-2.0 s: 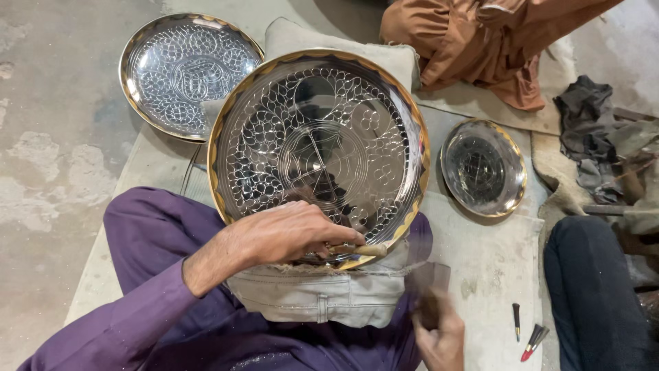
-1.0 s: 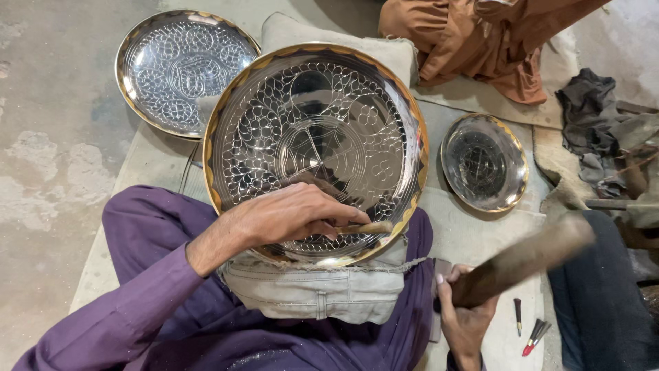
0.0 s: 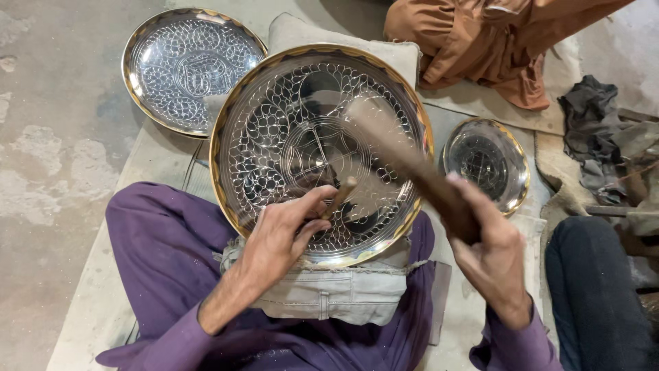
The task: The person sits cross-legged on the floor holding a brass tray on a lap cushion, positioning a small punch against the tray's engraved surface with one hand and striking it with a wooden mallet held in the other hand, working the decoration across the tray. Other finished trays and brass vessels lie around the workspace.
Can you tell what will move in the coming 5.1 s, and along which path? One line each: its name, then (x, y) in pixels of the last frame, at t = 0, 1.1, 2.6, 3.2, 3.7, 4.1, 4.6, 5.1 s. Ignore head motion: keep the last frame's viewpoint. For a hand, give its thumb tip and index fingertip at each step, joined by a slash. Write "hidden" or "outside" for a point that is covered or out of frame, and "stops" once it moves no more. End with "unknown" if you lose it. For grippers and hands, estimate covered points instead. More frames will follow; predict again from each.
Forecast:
small engraving punch: (339, 198) (316, 194) (324, 195) (337, 201) (350, 216) (351, 217) (356, 220) (357, 237)
flat wooden mallet stick: (414, 170) (372, 139) (381, 160) (425, 139) (464, 186) (437, 216) (421, 224) (437, 260)
left hand: (330, 223)/(337, 186) (319, 223)/(310, 188) (327, 223)/(320, 190) (327, 229)/(332, 191) (332, 239)/(351, 200) (333, 239)/(354, 202) (333, 241)/(357, 206) (330, 245)/(360, 222)
right hand: (447, 225)/(454, 179) (441, 198)/(412, 148) (444, 188)/(415, 138) (442, 224)/(436, 172) (437, 256)/(451, 210) (446, 264)/(461, 228) (442, 266)/(454, 236) (429, 287)/(441, 263)

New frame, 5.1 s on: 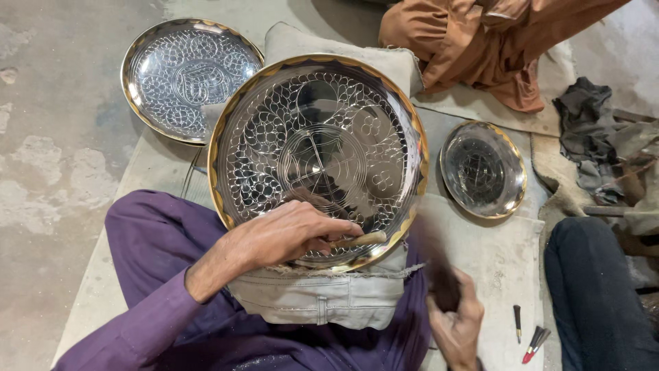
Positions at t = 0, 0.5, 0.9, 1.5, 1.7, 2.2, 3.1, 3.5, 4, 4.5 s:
small engraving punch: (356, 241) (335, 192) (355, 210) (359, 238) (355, 232) (341, 198) (309, 199) (307, 202) (327, 197) (341, 202)
flat wooden mallet stick: (437, 263) (513, 332) (474, 238) (407, 244) (404, 236) (392, 186) (338, 146) (327, 163) (370, 164) (393, 172)
left hand: (329, 249)/(359, 227) (324, 223)/(338, 187) (337, 232)/(360, 200) (328, 235)/(367, 225) (331, 232)/(364, 218) (329, 224)/(336, 189) (321, 218)/(308, 188) (321, 219)/(301, 184) (327, 222)/(322, 189) (333, 230)/(339, 189)
right hand: (429, 290)/(441, 266) (419, 305)/(435, 303) (436, 287)/(444, 279) (423, 264)/(437, 251) (424, 267)/(432, 248) (443, 229)/(441, 190) (417, 186)/(390, 129) (420, 175)/(378, 133) (440, 186)/(416, 144) (450, 220)/(440, 173)

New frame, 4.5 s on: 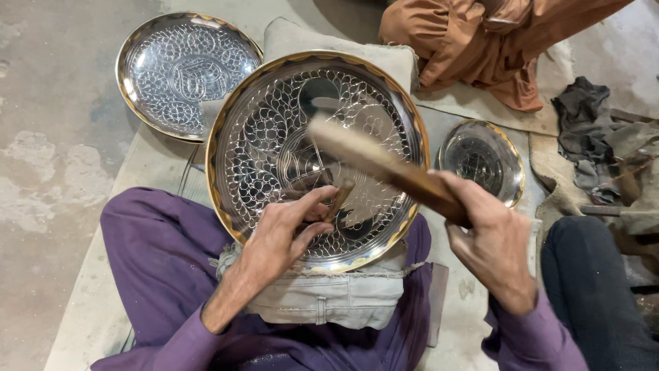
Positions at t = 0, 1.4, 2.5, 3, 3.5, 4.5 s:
small engraving punch: (339, 200) (354, 234) (334, 189) (362, 210) (362, 225) (347, 195)
flat wooden mallet stick: (391, 170) (406, 242) (614, 257) (464, 211) (443, 253) (594, 90)
left hand: (332, 228)/(338, 187) (329, 245)/(359, 216) (323, 215)/(336, 174) (336, 225)/(364, 196) (334, 229)/(368, 210) (330, 221)/(344, 182)
right hand: (448, 219)/(439, 171) (427, 286)/(431, 256) (561, 281)/(592, 256) (439, 262)/(454, 232) (429, 275)/(456, 249) (529, 167)/(570, 129)

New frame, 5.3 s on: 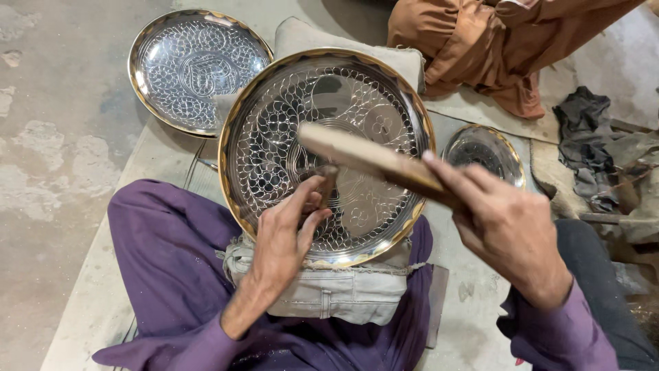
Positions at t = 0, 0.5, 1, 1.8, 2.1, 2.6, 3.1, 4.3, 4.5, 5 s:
small engraving punch: (326, 188) (313, 192) (305, 195) (317, 189) (333, 188) (340, 192) (346, 196) (354, 188) (366, 204) (366, 211)
flat wooden mallet stick: (389, 167) (367, 168) (362, 150) (351, 131) (390, 124) (418, 135) (447, 136) (466, 211) (463, 206) (422, 215)
left hand: (324, 211)/(323, 176) (321, 213)/(308, 182) (322, 209)/(303, 193) (329, 210)/(315, 179) (330, 213)/(328, 178) (332, 217)/(331, 180) (336, 221)/(343, 183) (339, 211)/(360, 176) (339, 219)/(369, 190) (335, 223)/(369, 199)
right hand: (455, 204)/(436, 157) (431, 179)/(397, 139) (433, 183)/(407, 128) (434, 165)/(401, 115) (441, 185)/(425, 136) (440, 197)/(435, 149) (447, 213)/(449, 165) (449, 257)/(474, 230) (436, 263)/(468, 232) (431, 269)/(441, 243)

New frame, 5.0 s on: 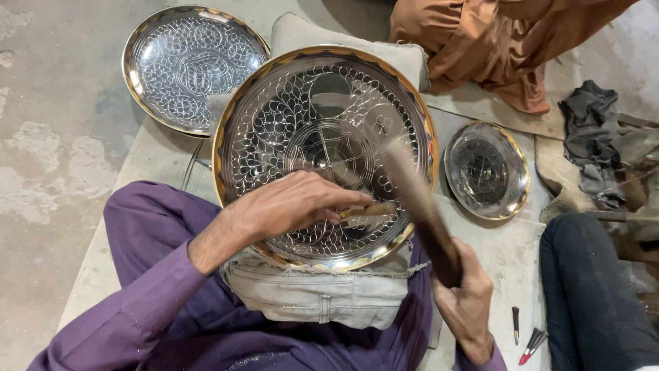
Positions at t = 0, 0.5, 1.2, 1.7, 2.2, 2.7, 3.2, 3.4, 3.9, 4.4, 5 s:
small engraving punch: (367, 210) (359, 193) (325, 184) (302, 190) (299, 191) (296, 192) (307, 186) (313, 186) (322, 183) (329, 187) (333, 185)
flat wooden mallet stick: (424, 213) (410, 177) (370, 156) (310, 137) (305, 129) (273, 118) (331, 144) (343, 155) (359, 155) (360, 154) (364, 133)
left hand: (336, 223)/(370, 198) (331, 212)/(357, 177) (324, 208)/(317, 170) (321, 207)/(298, 189) (321, 204)/(300, 190) (321, 206)/(299, 193) (323, 204)/(305, 185) (324, 205)/(310, 180) (326, 208)/(315, 174) (327, 211)/(322, 174) (327, 213)/(328, 177)
right hand: (433, 268)/(444, 242) (449, 242)/(454, 204) (449, 194)/(424, 148) (417, 173)/(389, 127) (413, 180)/(395, 123) (413, 169)/(388, 106) (420, 160)/(395, 117) (431, 168)/(407, 129) (444, 179)/(424, 142) (442, 182)/(422, 144) (443, 191)/(432, 148)

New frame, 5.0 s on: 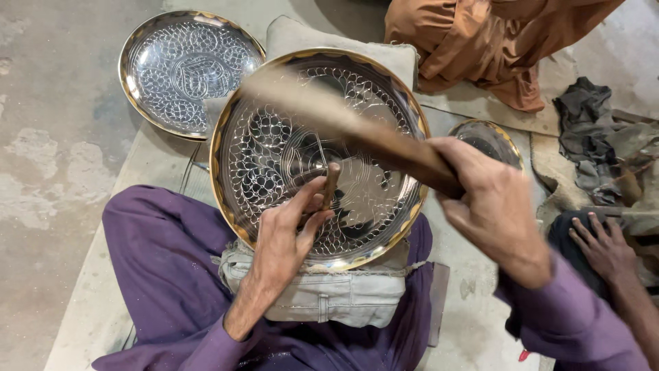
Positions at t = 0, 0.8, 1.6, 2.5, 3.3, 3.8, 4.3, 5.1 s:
small engraving punch: (331, 185) (343, 182) (367, 219) (373, 224) (372, 220) (355, 185) (314, 174) (310, 185)
flat wooden mallet stick: (360, 134) (508, 202) (459, 248) (428, 244) (430, 247) (439, 187) (397, 141) (393, 148)
left hand: (326, 214)/(325, 178) (330, 210)/(349, 169) (328, 220)/(368, 206) (341, 214)/(378, 208) (336, 213)/(375, 205) (328, 204)/(354, 175) (322, 198)/(311, 165) (324, 197)/(303, 170)
right hand: (440, 190)/(427, 147) (443, 241)/(455, 236) (426, 258)/(439, 245) (424, 266)/(439, 255) (424, 267)/(435, 253) (453, 227)/(461, 199) (452, 177)/(436, 131) (422, 141)/(381, 103)

